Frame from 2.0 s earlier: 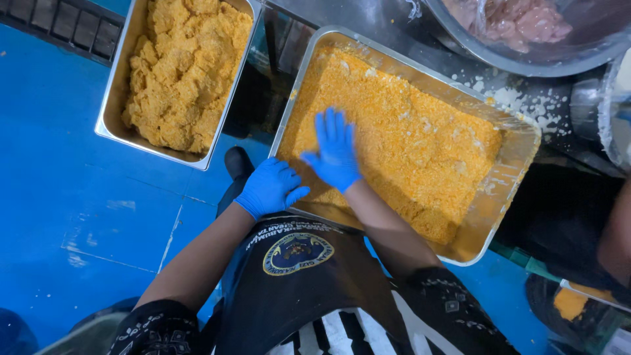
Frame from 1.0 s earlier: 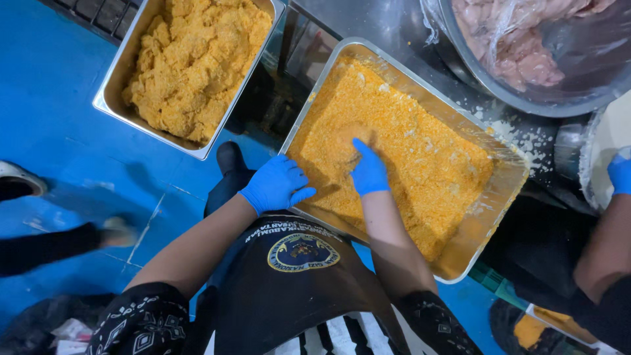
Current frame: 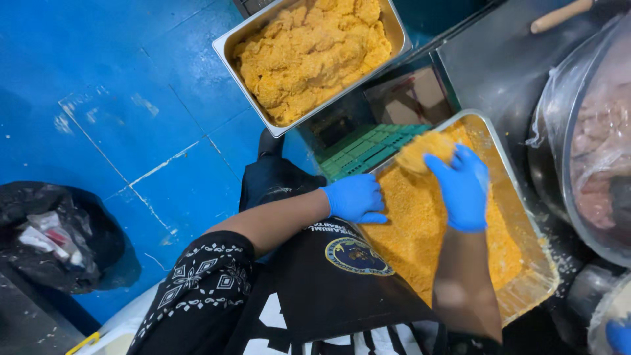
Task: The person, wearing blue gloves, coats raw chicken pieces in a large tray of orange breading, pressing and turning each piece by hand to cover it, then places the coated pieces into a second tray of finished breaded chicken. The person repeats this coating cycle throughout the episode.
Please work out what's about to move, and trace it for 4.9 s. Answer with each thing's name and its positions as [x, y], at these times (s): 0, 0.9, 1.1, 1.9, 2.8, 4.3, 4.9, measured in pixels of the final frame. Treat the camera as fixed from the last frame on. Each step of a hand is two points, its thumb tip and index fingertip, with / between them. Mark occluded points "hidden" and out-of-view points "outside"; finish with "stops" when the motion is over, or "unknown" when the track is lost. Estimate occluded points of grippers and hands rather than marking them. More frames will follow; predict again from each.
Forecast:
breaded chicken piece: [424, 151] [376, 11] [376, 11] [376, 11] [376, 11] hidden hidden
breaded chicken piece: hidden hidden hidden [394, 206] [396, 199] [418, 199] [418, 199]
left hand: [385, 222]/[373, 211] [348, 213]/[339, 203] [342, 203]/[338, 197] stops
right hand: [431, 161]/[444, 147] [439, 276]/[444, 282] [419, 280]/[409, 285] [402, 243]/[418, 231] [381, 196]/[401, 188] [372, 233]/[390, 224] [355, 247]/[365, 235]

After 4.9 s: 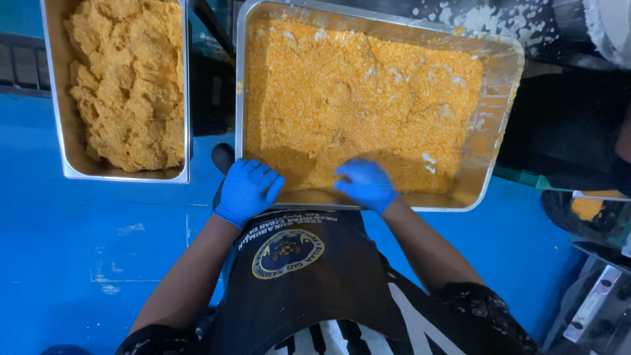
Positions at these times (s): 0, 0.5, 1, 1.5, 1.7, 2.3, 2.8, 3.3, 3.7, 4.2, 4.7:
breaded chicken piece: [341, 105] [341, 105] [337, 105] [333, 106] [327, 108] [322, 112] [322, 112] [322, 112] [322, 112] [322, 112] hidden
right hand: [337, 187]/[338, 169] [346, 141]/[341, 139] [293, 137]/[316, 91] [332, 98]/[329, 75] [343, 115]/[324, 98] [351, 128]/[345, 116] [354, 163]/[365, 143] [341, 128]/[340, 107] [315, 148]/[312, 124] [331, 178]/[329, 165] [312, 137]/[322, 96]

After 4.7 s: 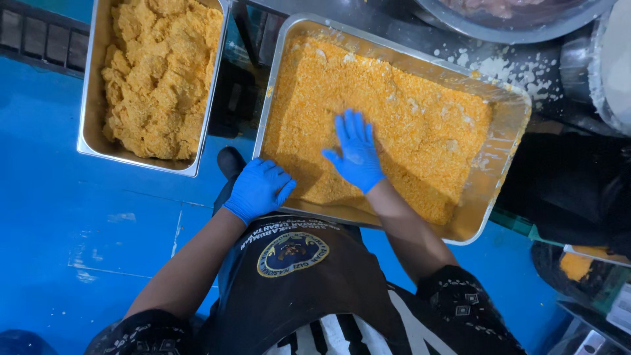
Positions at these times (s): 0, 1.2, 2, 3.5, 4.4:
breaded chicken piece: hidden [336, 139] [358, 127] hidden hidden
left hand: [293, 185]/[282, 185] [301, 182]/[289, 182] [306, 186]/[296, 185] [295, 188]/[294, 174] [279, 176]/[280, 168]
right hand: [323, 152]/[338, 115] [340, 142]/[345, 113] [407, 138]/[401, 128] [311, 194]/[311, 167] [399, 121]/[393, 129]

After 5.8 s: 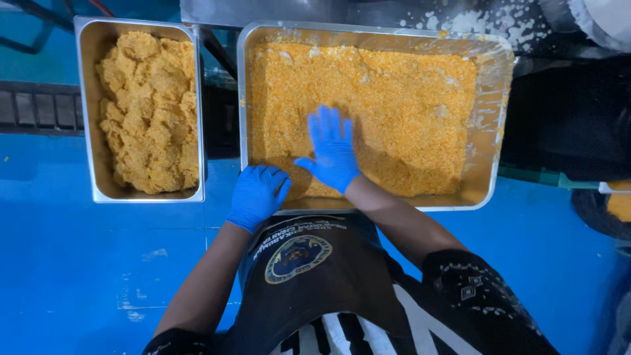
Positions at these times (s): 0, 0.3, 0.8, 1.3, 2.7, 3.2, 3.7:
breaded chicken piece: hidden [319, 130] [327, 134] [323, 143] [356, 124] [305, 67] hidden
left hand: [288, 182]/[284, 179] [288, 182]/[287, 171] [291, 182]/[288, 172] [293, 184]/[290, 177] [306, 179]/[296, 182] [321, 170]/[310, 173] [312, 175]/[302, 176]
right hand: [299, 168]/[312, 121] [315, 153]/[319, 118] [327, 152]/[331, 129] [340, 184]/[336, 164] [367, 131]/[372, 115] [314, 67]/[315, 49] [323, 100]/[323, 95]

